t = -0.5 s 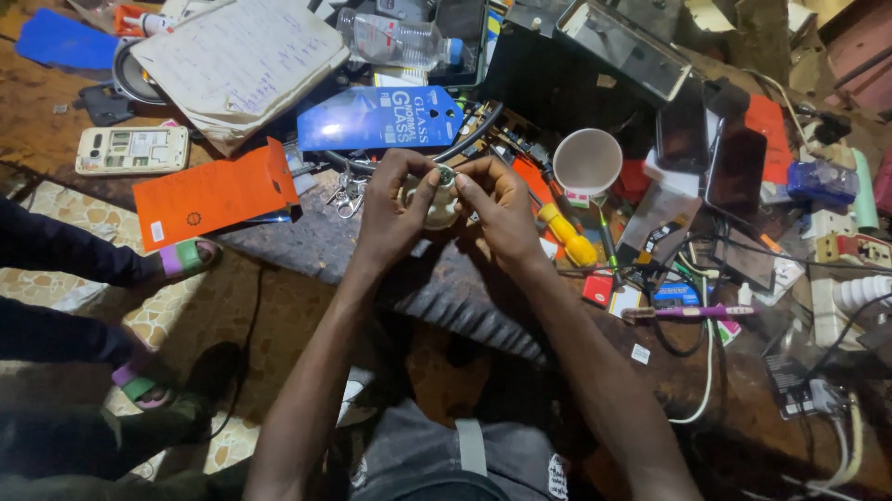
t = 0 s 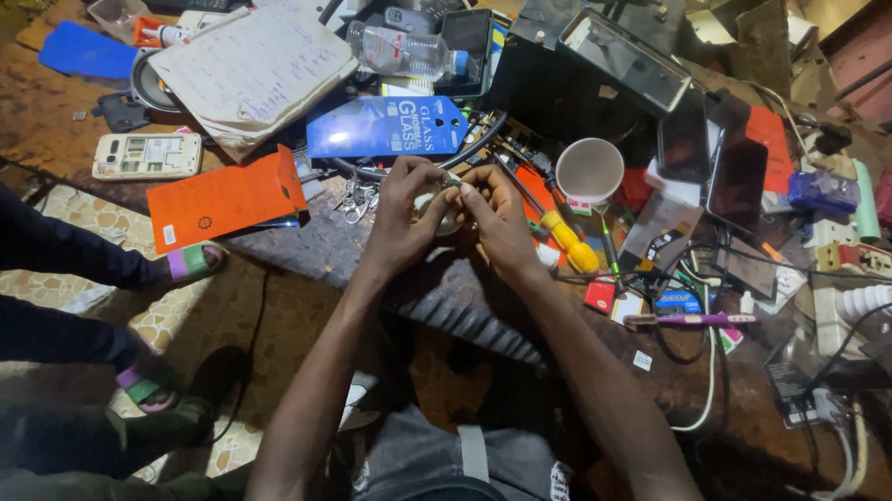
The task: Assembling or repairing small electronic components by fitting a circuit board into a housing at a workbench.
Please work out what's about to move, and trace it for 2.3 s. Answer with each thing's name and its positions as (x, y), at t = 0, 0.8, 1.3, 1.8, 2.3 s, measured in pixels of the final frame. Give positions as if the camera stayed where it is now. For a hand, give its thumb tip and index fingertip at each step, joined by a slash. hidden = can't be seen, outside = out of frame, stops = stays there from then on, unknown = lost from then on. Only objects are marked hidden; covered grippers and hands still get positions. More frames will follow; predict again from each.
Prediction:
left hand: (455, 189)/(449, 181) (439, 178)/(442, 176) (445, 181)/(446, 177) (436, 176)/(447, 175) (444, 181)/(444, 181)

